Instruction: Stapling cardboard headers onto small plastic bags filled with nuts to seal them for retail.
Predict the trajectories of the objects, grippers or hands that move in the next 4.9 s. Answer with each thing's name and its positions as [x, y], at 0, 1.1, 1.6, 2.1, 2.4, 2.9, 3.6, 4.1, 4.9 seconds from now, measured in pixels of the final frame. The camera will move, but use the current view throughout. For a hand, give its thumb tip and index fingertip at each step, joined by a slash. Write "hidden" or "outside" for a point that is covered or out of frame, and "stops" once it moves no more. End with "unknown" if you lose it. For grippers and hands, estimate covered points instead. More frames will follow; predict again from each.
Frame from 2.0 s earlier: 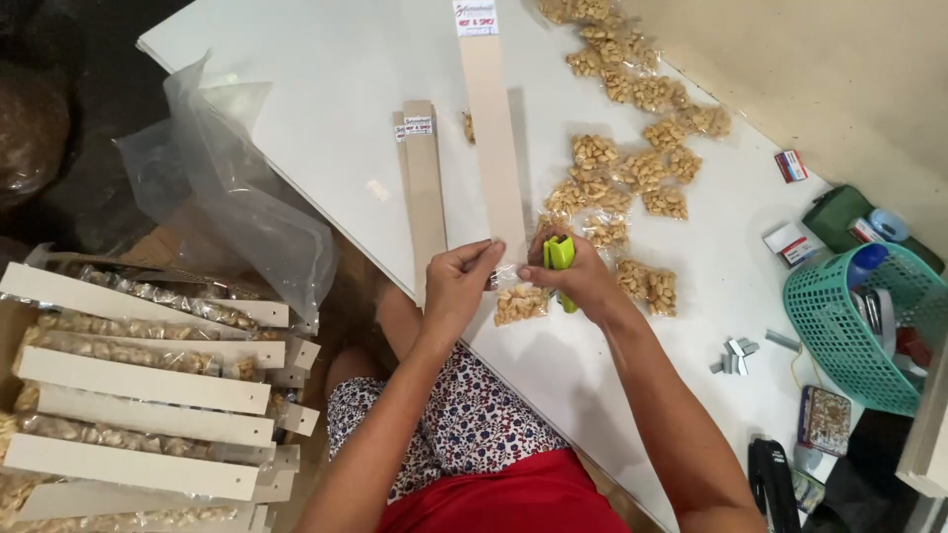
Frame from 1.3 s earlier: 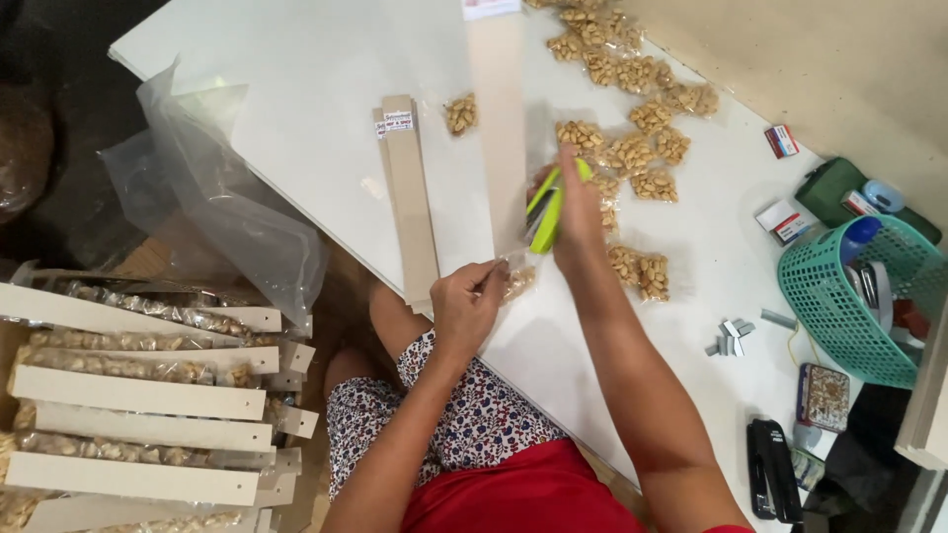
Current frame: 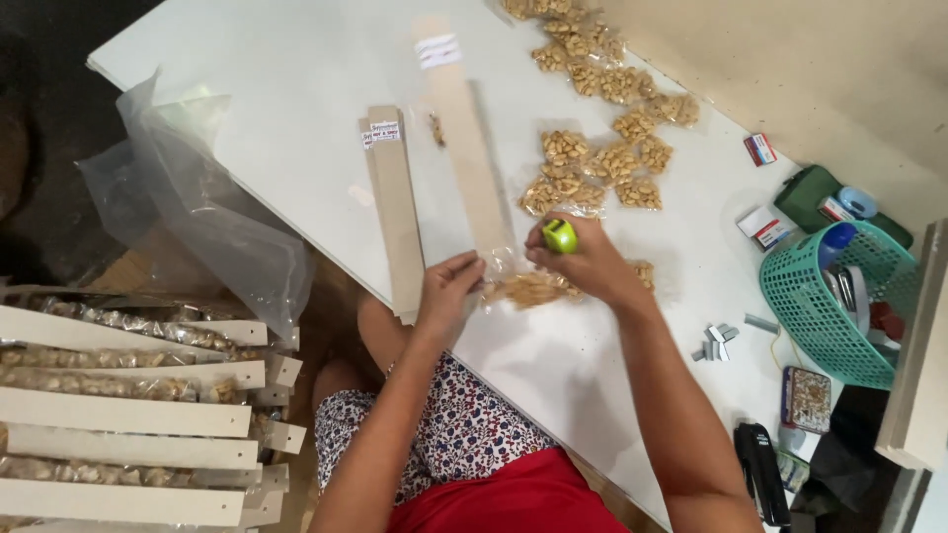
lime green stapler: [560, 237] [572, 230] [679, 281] [566, 240] [585, 231] [557, 233] [617, 273] [568, 243] [613, 254]
labeled cardboard strip: [465, 148] [555, 137] [469, 185] [501, 162] [504, 162] [532, 173] [493, 207] [503, 202] [490, 225]
small bag of nuts: [641, 275] [641, 275] [641, 275] [526, 298] [533, 296] [542, 305] [519, 310] hidden hidden
small bag of nuts: [610, 273] [610, 273] [610, 273] [610, 273] [610, 273] [610, 273] [568, 313] [524, 293] [517, 304]
left hand: [483, 262]/[482, 252] [538, 273]/[540, 271] [498, 273]/[500, 267] [507, 271]/[515, 268] [521, 269]/[528, 273] [526, 275]/[536, 278] [498, 274]/[499, 262] [511, 267]/[514, 268] [499, 281]/[504, 281]
right hand: [529, 256]/[528, 241] [570, 170]/[563, 204] [656, 293]/[665, 290] [535, 264]/[540, 237] [600, 176]/[575, 203] [553, 185]/[547, 221] [580, 290]/[582, 272] [538, 236]/[546, 237] [602, 278]/[619, 259]

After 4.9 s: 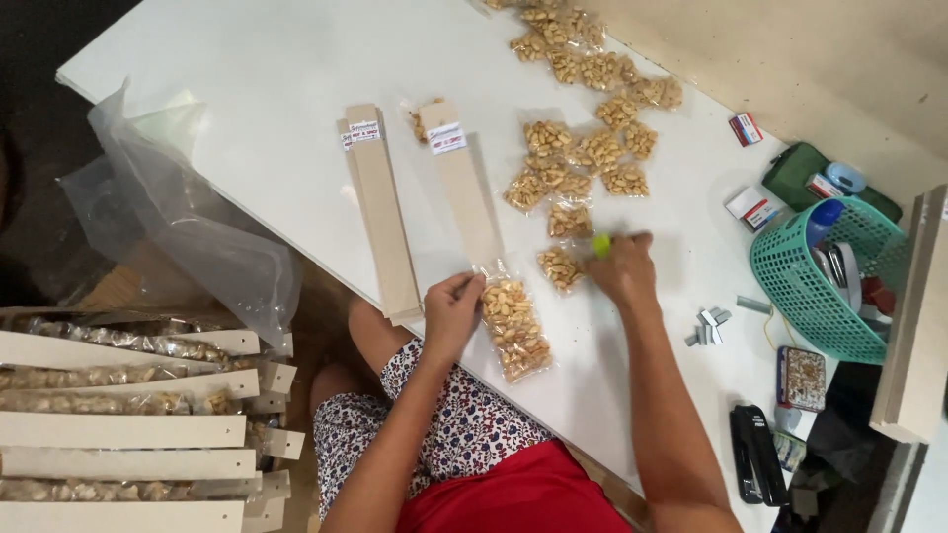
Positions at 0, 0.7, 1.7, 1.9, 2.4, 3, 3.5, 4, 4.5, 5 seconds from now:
lime green stapler: [601, 244] [541, 239] [597, 206] [593, 222] [557, 232] [529, 213] [588, 211] [534, 294] [562, 284] [540, 206]
labeled cardboard strip: [474, 222] [480, 226] [473, 247] [479, 250] [494, 242] [519, 246] [488, 264] [495, 270] [499, 268] [528, 263]
small bag of nuts: [560, 268] [506, 294] [502, 298] [501, 298] hidden hidden hidden hidden hidden hidden
small bag of nuts: [569, 221] [569, 221] [561, 225] [547, 246] [509, 282] [520, 287] [503, 294] hidden hidden hidden
small bag of nuts: [572, 184] [572, 184] [572, 184] [572, 184] [572, 184] [572, 184] [558, 231] [493, 255] [504, 278] [528, 280]
left hand: [486, 279]/[491, 279] [489, 268]/[493, 264] [476, 266]/[481, 266] [469, 258]/[474, 258] [498, 259]/[498, 259] [506, 265]/[512, 265] [474, 261]/[473, 260] [478, 255]/[488, 255] [485, 254]/[487, 255] [517, 256]/[520, 251]
right hand: [592, 270]/[608, 249] [508, 260]/[510, 241] [574, 221]/[590, 215] [557, 245]/[567, 216] [526, 235]/[528, 227] [514, 153]/[506, 190] [566, 236]/[581, 233] [516, 267]/[517, 272] [545, 300]/[543, 270] [551, 153]/[533, 185]

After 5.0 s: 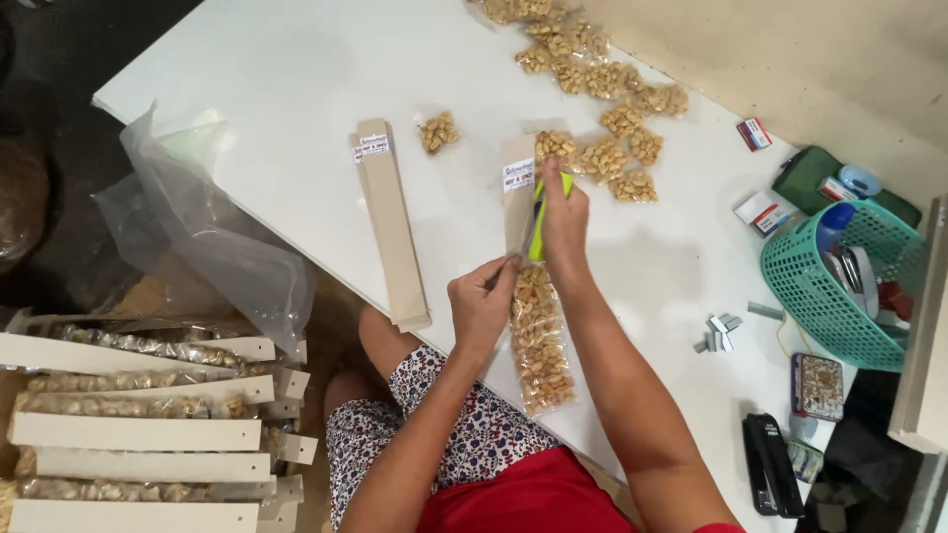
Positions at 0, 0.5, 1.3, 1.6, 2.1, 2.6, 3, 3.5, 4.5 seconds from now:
lime green stapler: [542, 215] [651, 174] [557, 260] [557, 272] [566, 278] [566, 283] [576, 219] [519, 222] [532, 250]
labeled cardboard strip: [530, 271] [507, 291] [512, 294] [515, 292] [522, 294] [521, 297] [537, 301] [521, 307] [515, 320]
small bag of nuts: [530, 287] [510, 294] hidden hidden hidden hidden hidden hidden hidden
small bag of nuts: [633, 185] [626, 185] [505, 270] [503, 280] [514, 278] [516, 280] [535, 289] [513, 293] hidden
small bag of nuts: [525, 197] [525, 197] [525, 197] [525, 197] [525, 197] [525, 197] hidden hidden [500, 278]
left hand: [519, 264]/[522, 259] [488, 272]/[488, 272] [482, 262]/[488, 253] [497, 278]/[491, 252] [496, 250]/[493, 246] [497, 251]/[496, 250] [519, 260]/[520, 256] [499, 275]/[502, 271] [479, 257]/[484, 257]
right hand: [551, 163]/[535, 195] [629, 174]/[659, 173] [518, 273]/[516, 239] [517, 283]/[505, 231] [532, 277]/[536, 255] [531, 279]/[537, 263] [593, 170]/[570, 198] [513, 171]/[513, 201] [496, 262]/[517, 271]

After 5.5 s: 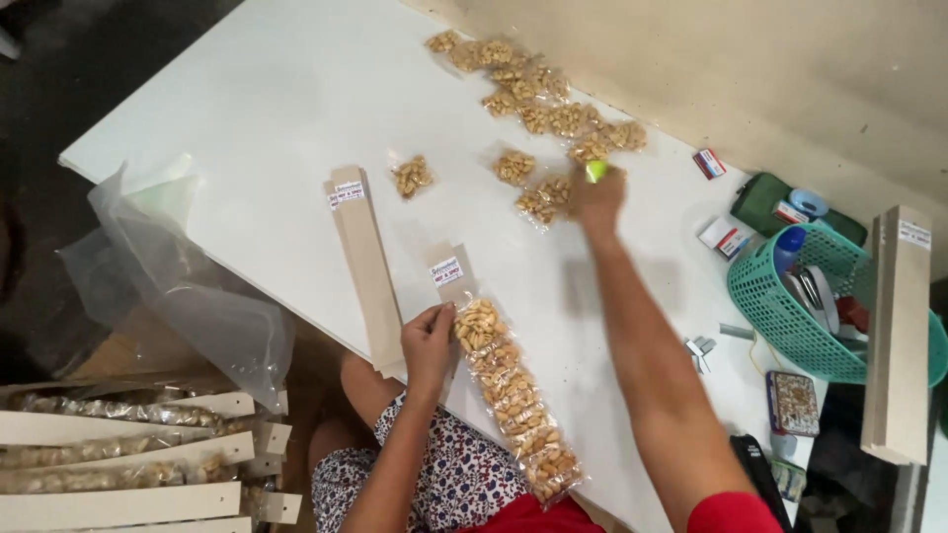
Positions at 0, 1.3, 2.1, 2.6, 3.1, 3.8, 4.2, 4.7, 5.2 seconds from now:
lime green stapler: [597, 170] [547, 263] [557, 275] [571, 329] [544, 349] [420, 167] [520, 218] [552, 281] [519, 282]
labeled cardboard strip: [502, 373] [507, 375] [427, 425] outside outside hidden hidden hidden hidden
labeled cardboard strip: [370, 268] [370, 268] [370, 268] [370, 268] [370, 268] [370, 268] [355, 271] [358, 217] [423, 170]
small bag of nuts: hidden [489, 311] [431, 395] hidden hidden hidden hidden hidden hidden
small bag of nuts: [410, 176] [410, 176] [410, 176] [410, 176] [410, 176] [406, 185] [509, 253] [522, 277] [482, 334]
left hand: [457, 306]/[466, 307] [477, 291]/[478, 290] [391, 394]/[397, 373] outside [394, 326]/[365, 327] [376, 322]/[363, 330] [353, 330]/[357, 333] [397, 306]/[397, 302] [451, 284]/[450, 276]
right hand: [579, 162]/[605, 168] [536, 239]/[523, 250] [545, 239]/[546, 252] [553, 291]/[551, 310] [519, 325]/[524, 339] [404, 179]/[427, 168] [491, 238]/[501, 225] [538, 297]/[537, 280] [482, 306]/[491, 291]

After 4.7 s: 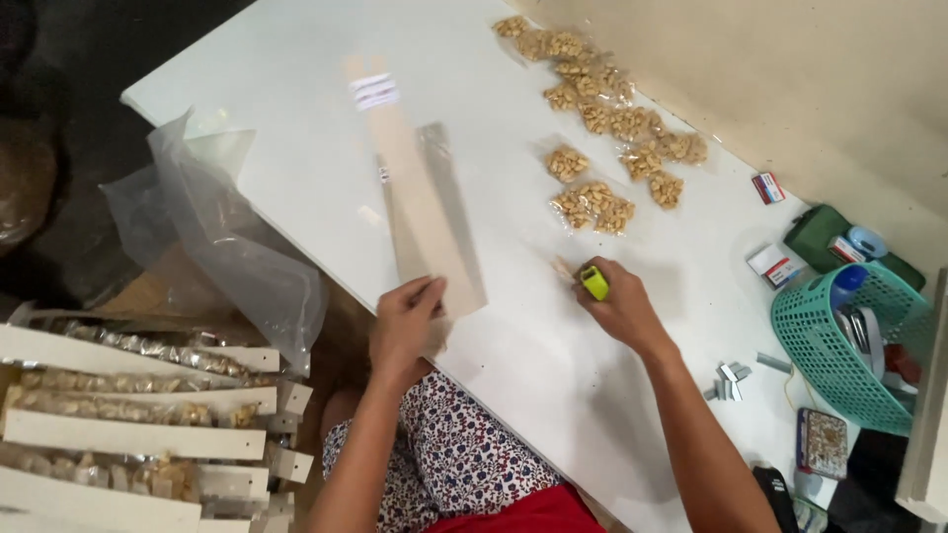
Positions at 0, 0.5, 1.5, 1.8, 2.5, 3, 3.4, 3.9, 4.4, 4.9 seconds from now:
lime green stapler: [594, 281] [567, 277] [570, 242] [559, 242] [638, 227] [568, 255] [586, 239] [559, 229] [618, 221] [555, 250]
labeled cardboard strip: [410, 190] [486, 151] [544, 156] [502, 152] [476, 184] [497, 163] [537, 158] [505, 169] [469, 213] [504, 190]
small bag of nuts: [564, 272] [522, 322] [536, 307] [538, 307] [514, 307] hidden hidden hidden hidden hidden
small bag of nuts: [613, 215] [613, 215] [613, 215] [613, 215] [613, 227] [526, 295] [546, 307] [543, 311] [522, 322] hidden
small bag of nuts: [594, 198] [594, 198] [594, 198] [594, 198] [594, 198] [594, 198] [594, 198] [594, 198] [591, 257] [527, 304]
left hand: [439, 284]/[437, 280] [500, 270]/[498, 261] [523, 295]/[525, 293] [528, 293]/[530, 291] [496, 276]/[495, 269] [511, 273]/[517, 273] [544, 286]/[543, 282] [528, 291]/[531, 286] [499, 292]/[498, 287] [504, 289]/[508, 282]
right hand: [577, 295]/[579, 278] [527, 295]/[536, 282] [593, 190]/[556, 219] [560, 197]/[548, 235] [612, 246]/[629, 239] [536, 269]/[539, 258] [600, 192]/[576, 221] [539, 191]/[543, 220] [601, 250]/[613, 241] [532, 276]/[534, 260]

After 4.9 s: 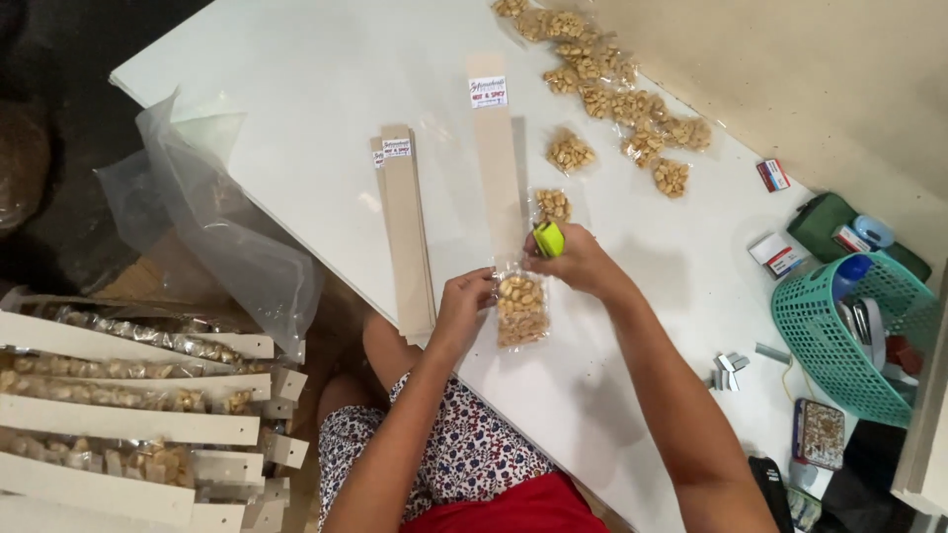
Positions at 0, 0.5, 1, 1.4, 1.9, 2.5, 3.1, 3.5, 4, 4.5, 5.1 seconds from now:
lime green stapler: [550, 240] [571, 229] [549, 227] [590, 216] [552, 239] [552, 235] [591, 151] [582, 241] [558, 273] [551, 236] [572, 176]
labeled cardboard strip: [499, 178] [527, 176] [523, 180] [477, 218] [486, 209] [540, 205] [493, 238] [489, 238] [497, 234] [536, 232] [492, 253]
small bag of nuts: [551, 204] [551, 204] [557, 212] [561, 216] [517, 291] [539, 294] [518, 290] hidden hidden hidden hidden
small bag of nuts: hidden hidden hidden hidden hidden hidden [563, 156] [530, 260] [515, 297] [537, 302] [514, 297]
left hand: [497, 280]/[502, 272] [525, 278]/[526, 279] [519, 276]/[525, 279] [483, 275]/[485, 270] [504, 269]/[506, 267] [524, 275]/[531, 277] [503, 279]/[506, 285] [487, 270]/[493, 268] [501, 268]/[510, 274] [523, 274]/[532, 276] [495, 268]/[504, 272]
right hand: [525, 266]/[528, 250] [578, 186]/[560, 213] [543, 188]/[541, 215] [569, 232]/[574, 221] [526, 258]/[526, 240] [565, 188]/[544, 211] [562, 171]/[586, 156] [547, 263]/[548, 221] [525, 299]/[527, 256] [553, 182]/[539, 200] [578, 192]/[581, 162]

